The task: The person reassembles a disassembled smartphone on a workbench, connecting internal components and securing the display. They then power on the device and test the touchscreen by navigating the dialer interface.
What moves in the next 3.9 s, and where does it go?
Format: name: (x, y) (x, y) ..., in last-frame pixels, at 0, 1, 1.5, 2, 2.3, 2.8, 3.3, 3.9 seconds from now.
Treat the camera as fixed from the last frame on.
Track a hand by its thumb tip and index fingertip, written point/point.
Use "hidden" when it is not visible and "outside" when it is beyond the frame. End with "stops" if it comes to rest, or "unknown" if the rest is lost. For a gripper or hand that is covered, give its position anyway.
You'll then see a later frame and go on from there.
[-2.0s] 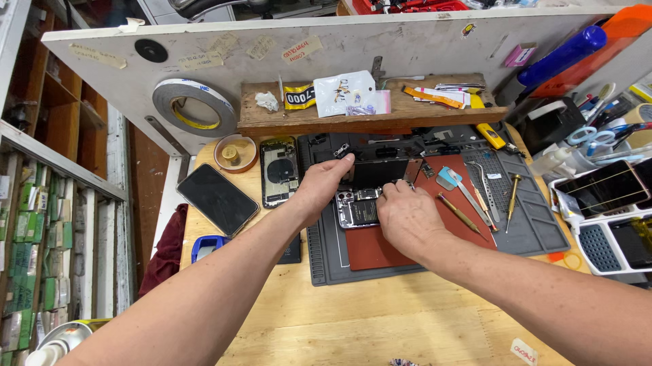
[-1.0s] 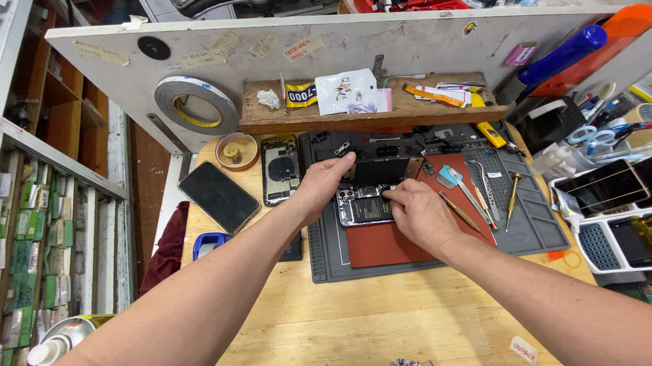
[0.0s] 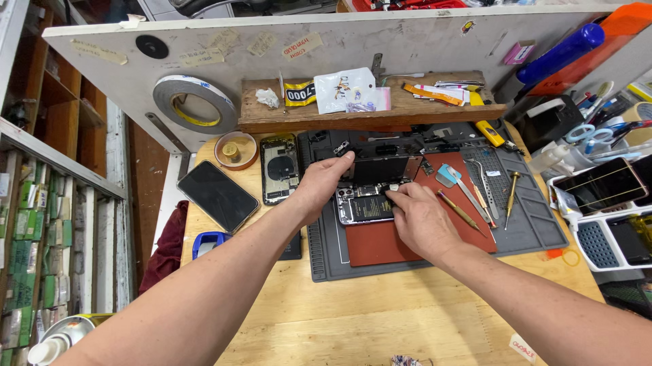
right hand: (397, 210)/(389, 194) (396, 213)/(389, 202) (395, 207)/(387, 193) (389, 202)/(387, 191) (388, 196)/(386, 192) (386, 195)/(390, 197) (394, 200)/(392, 195) (393, 210)/(386, 194)

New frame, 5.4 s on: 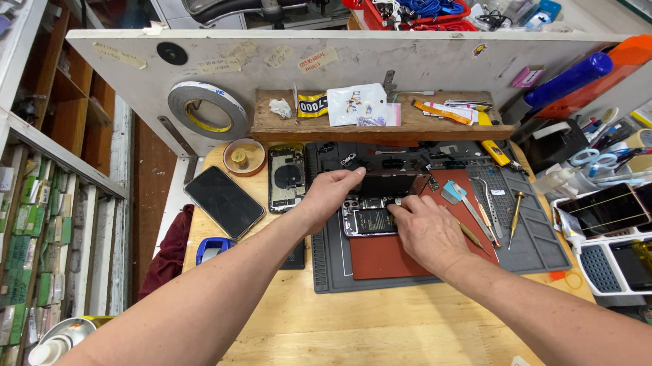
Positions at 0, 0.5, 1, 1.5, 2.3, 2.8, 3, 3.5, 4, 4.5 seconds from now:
right hand: (399, 222)/(393, 208) (400, 226)/(393, 209) (400, 225)/(393, 208) (396, 220)/(390, 206) (389, 207)/(392, 205) (391, 204)/(393, 205) (392, 203)/(394, 204) (395, 213)/(393, 206) (396, 218)/(391, 207) (400, 220)/(391, 208)

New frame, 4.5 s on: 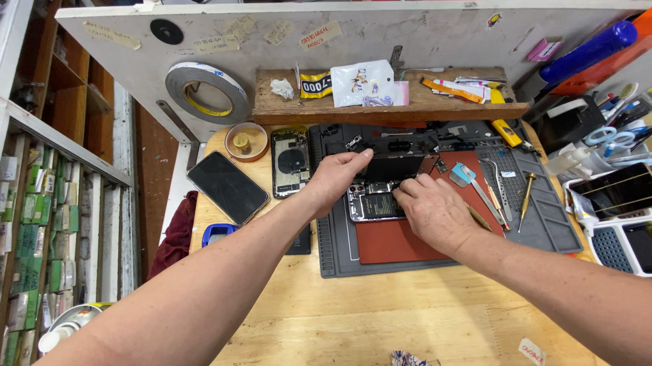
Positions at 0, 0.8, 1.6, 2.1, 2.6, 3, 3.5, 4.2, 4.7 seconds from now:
left hand: (369, 154)/(371, 165) (369, 153)/(369, 164) (368, 153)/(370, 165) (369, 154)/(370, 164) (369, 154)/(371, 167) (370, 155)/(368, 164) (369, 151)/(369, 164) (364, 143)/(359, 154) (363, 142)/(359, 154)

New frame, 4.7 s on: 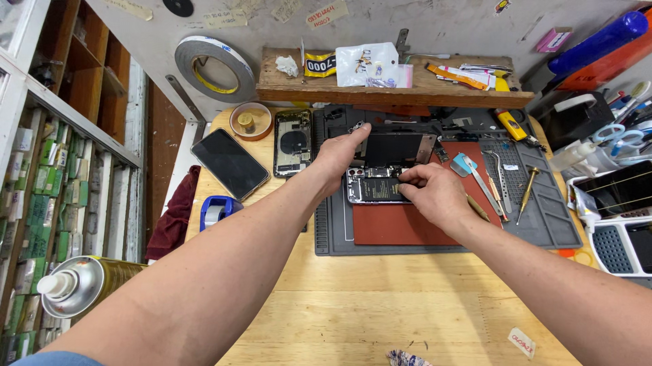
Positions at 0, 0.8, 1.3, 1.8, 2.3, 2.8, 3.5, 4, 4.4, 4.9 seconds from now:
left hand: (367, 125)/(364, 139) (370, 127)/(360, 140) (370, 127)/(363, 138) (369, 127)/(364, 139) (369, 128)/(364, 141) (368, 127)/(361, 140) (368, 126)/(360, 140) (377, 138)/(376, 145) (379, 167)/(357, 136) (384, 174)/(366, 129)

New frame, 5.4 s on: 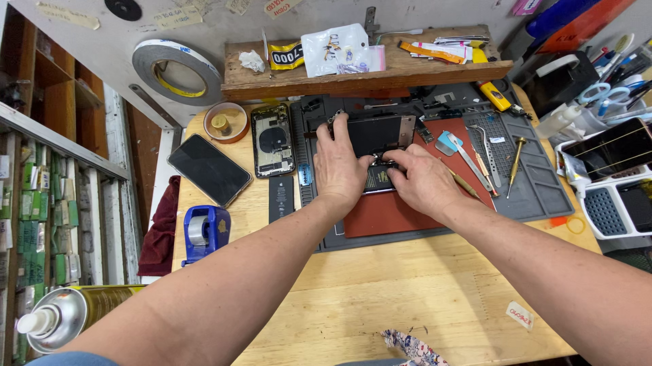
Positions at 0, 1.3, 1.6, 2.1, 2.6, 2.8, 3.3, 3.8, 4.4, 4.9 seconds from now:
right hand: (390, 173)/(385, 158) (384, 177)/(386, 176) (388, 178)/(382, 165) (388, 176)/(383, 167) (386, 179)/(386, 176) (383, 178)/(383, 175) (384, 175)/(385, 162) (385, 177)/(382, 164) (386, 176)/(383, 171) (388, 170)/(387, 161)

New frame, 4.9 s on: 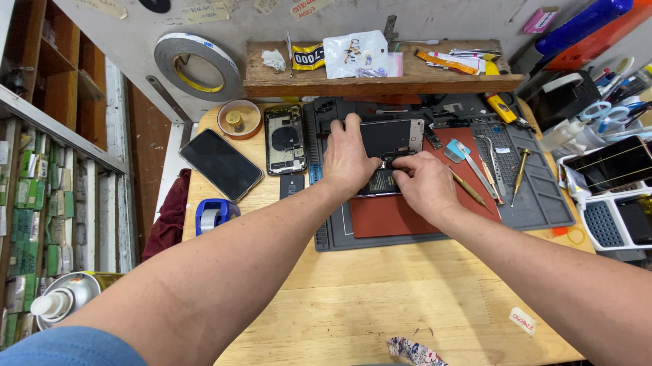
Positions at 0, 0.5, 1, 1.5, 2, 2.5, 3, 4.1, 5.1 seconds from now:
black smartphone display panel: (383, 137) (382, 137) (382, 138) (381, 138) (384, 139) (385, 142) (391, 144) (391, 149) (391, 153)
brass precision screwdriver: (470, 189) (470, 189) (470, 189) (470, 189) hidden hidden hidden (466, 161) (450, 177)
left hand: (378, 165)/(357, 124) (377, 168)/(357, 123) (377, 167)/(357, 123) (376, 167)/(355, 122) (363, 148)/(357, 122) (365, 149)/(361, 137) (370, 151)/(370, 141) (370, 157)/(376, 148) (374, 144)/(367, 149)
right hand: (396, 174)/(395, 165) (394, 172)/(394, 167) (403, 171)/(398, 166) (403, 173)/(398, 164) (427, 152)/(428, 138) (418, 144)/(418, 138) (436, 148)/(438, 134) (465, 171)/(472, 171) (441, 185)/(449, 182)

